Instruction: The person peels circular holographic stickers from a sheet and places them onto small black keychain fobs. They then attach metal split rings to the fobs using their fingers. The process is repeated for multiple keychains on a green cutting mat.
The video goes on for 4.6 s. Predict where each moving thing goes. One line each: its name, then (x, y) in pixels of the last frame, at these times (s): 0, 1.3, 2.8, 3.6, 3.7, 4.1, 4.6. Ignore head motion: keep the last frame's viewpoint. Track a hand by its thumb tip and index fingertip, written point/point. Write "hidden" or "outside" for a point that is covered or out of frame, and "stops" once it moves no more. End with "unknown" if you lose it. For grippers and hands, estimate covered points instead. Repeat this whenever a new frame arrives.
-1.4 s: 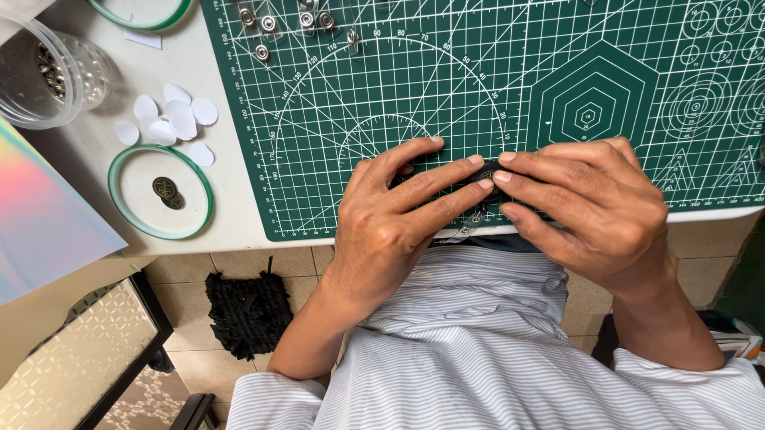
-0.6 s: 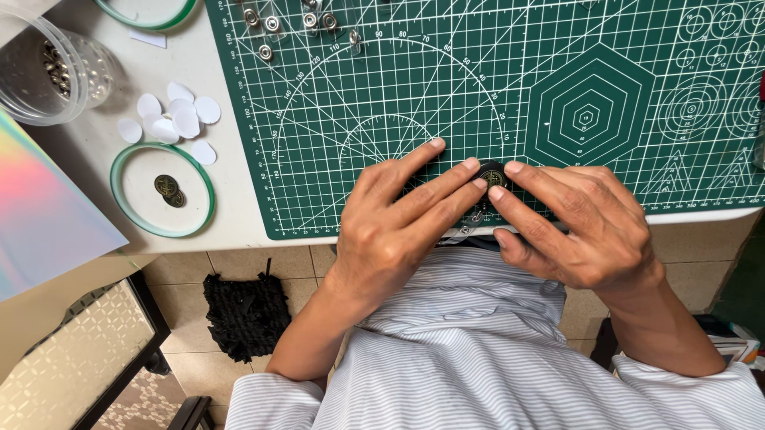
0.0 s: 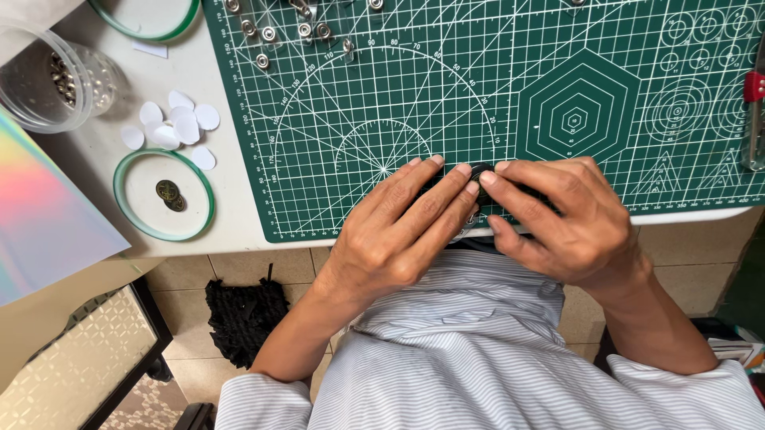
black badge reel fob with gold emblem: (480, 178) (499, 181) (508, 191) (512, 216) (515, 228) (512, 220) (439, 216)
left hand: (471, 204)/(474, 179) (502, 205)/(501, 178) (502, 220)/(509, 174) (501, 240)/(509, 226) (497, 251)/(505, 242) (498, 248)/(495, 229) (434, 246)/(427, 223)
right hand: (489, 215)/(492, 184) (509, 200)/(513, 169) (528, 201)/(533, 167) (522, 230)/(541, 211) (525, 248)/(546, 229) (520, 231)/(541, 208) (464, 259)/(465, 238)

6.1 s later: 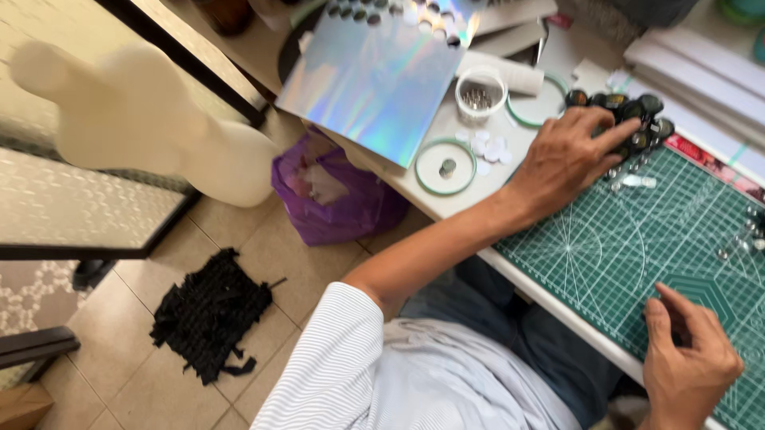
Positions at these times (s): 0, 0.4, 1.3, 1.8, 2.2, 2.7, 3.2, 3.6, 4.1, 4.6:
black badge reel fob with gold emblem: (626, 141) (608, 153) stops
round black and gold sticker: (449, 165) (449, 165) (449, 165) (449, 165) (449, 165) (449, 165) (442, 145) (473, 155) (539, 214) (567, 262)
left hand: (615, 162)/(635, 120) (610, 285)/(628, 266) (451, 278)/(446, 264) (438, 207)/(427, 188) (447, 244)/(448, 207) (445, 247)/(450, 209) (444, 246)/(449, 209) (442, 245)/(448, 207) (441, 245)/(447, 208) (448, 221)/(441, 203)
right hand: (654, 302)/(660, 294) (647, 317)/(655, 310) (590, 391)/(606, 398) (590, 324)/(594, 320) (514, 222)/(519, 211) (466, 145)/(464, 134) (452, 145)/(445, 134) (483, 152)/(479, 142) (542, 211)/(542, 200) (576, 253)/(590, 242)

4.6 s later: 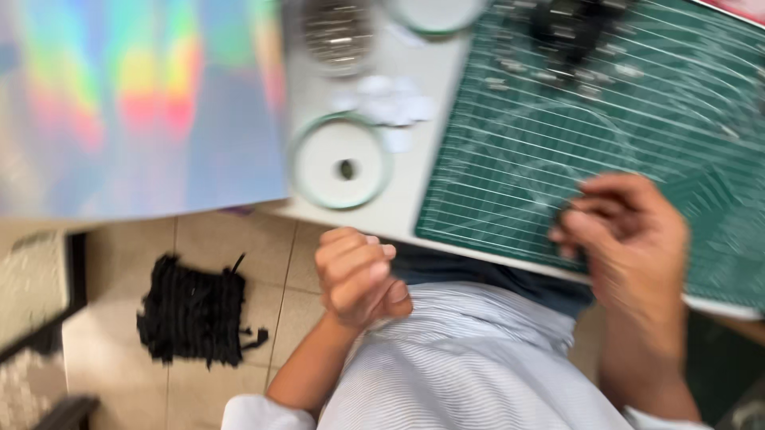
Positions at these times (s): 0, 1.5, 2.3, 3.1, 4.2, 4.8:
round black and gold sticker: (562, 219) (609, 266) (619, 263) (613, 261) stops
left hand: (413, 271)/(394, 251) (661, 289)/(647, 265) (664, 288)/(660, 273) (665, 287)/(661, 262) (669, 295)/(692, 280) (667, 300)/(693, 290)
right hand: (574, 215)/(588, 192) (670, 290)/(673, 264) (670, 291)/(698, 279) (662, 292)/(687, 270) (665, 286)/(703, 251) (661, 283)/(706, 241)

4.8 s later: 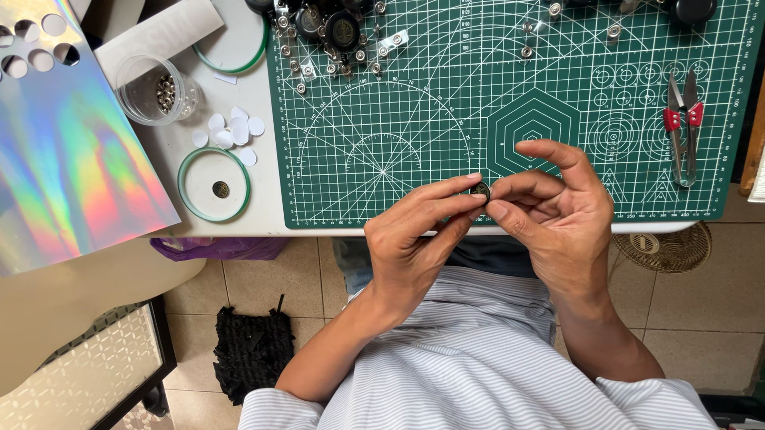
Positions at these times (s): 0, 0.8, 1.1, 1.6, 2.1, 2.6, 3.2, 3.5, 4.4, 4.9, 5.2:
right hand: (496, 201)/(523, 146) (499, 199)/(530, 141) (497, 199)/(539, 134) (498, 199)/(541, 123) (498, 199)/(541, 126) (497, 201)/(535, 135) (497, 203)/(525, 144) (498, 201)/(532, 141) (493, 203)/(530, 134) (498, 206)/(536, 129) (498, 206)/(535, 128)

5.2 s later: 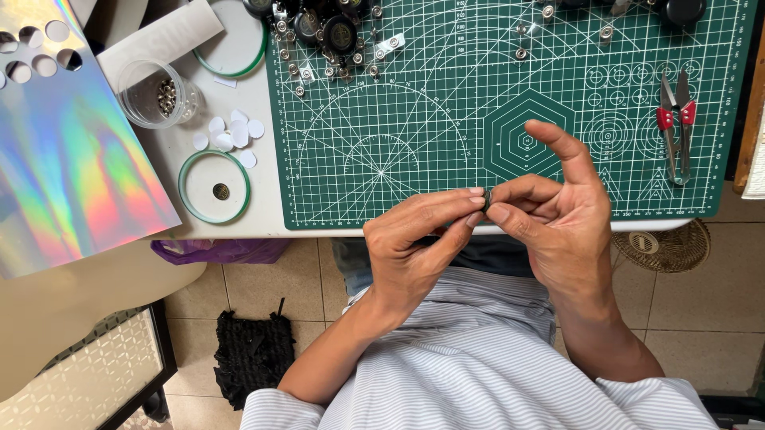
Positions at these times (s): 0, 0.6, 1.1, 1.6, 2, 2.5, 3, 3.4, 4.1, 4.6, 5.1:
round black and gold sticker: (486, 201) (489, 207) (485, 205) (474, 204) (488, 193) (469, 195) (469, 201) (468, 206) stops
left hand: (476, 215)/(479, 199) (473, 220)/(481, 206) (471, 216)/(477, 201) (460, 199)/(465, 192) (465, 201)/(471, 184) (462, 209)/(465, 175) (462, 217)/(464, 200) (462, 222)/(464, 208) stops
right hand: (497, 204)/(533, 126) (499, 210)/(518, 125) (499, 208)/(527, 131) (483, 218)/(490, 192) (490, 203)/(507, 202) (476, 218)/(496, 203) (486, 215)/(503, 171) (487, 214)/(505, 168) (485, 212)/(509, 154) (482, 213)/(518, 142) (483, 211)/(522, 135)

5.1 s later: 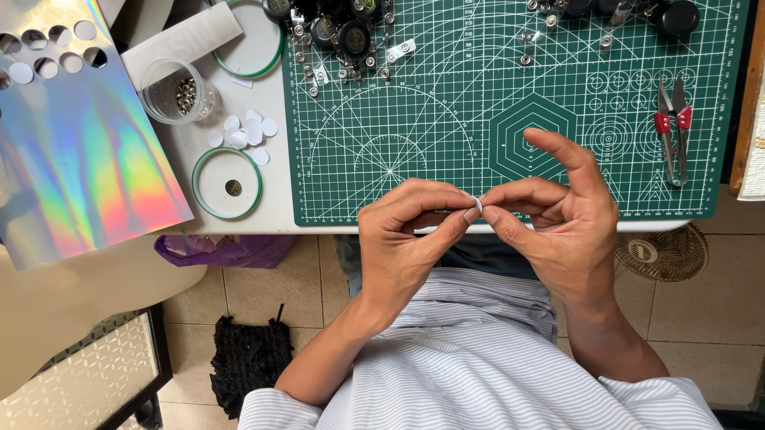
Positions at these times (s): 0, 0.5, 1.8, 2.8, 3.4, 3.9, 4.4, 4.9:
round black and gold sticker: (477, 205) (483, 211) (483, 217) (482, 223) stops
left hand: (470, 213)/(470, 198) (471, 218)/(476, 204) (469, 223)/(474, 208) (468, 227)/(473, 214) (469, 226)/(472, 214) (467, 228)/(471, 216) stops
right hand: (491, 206)/(530, 132) (495, 211)/(534, 132) (496, 214)/(531, 134) (497, 219)/(526, 137) (493, 221)/(524, 138) (493, 223)/(523, 141) (496, 224)/(525, 144) (496, 225)/(528, 147)

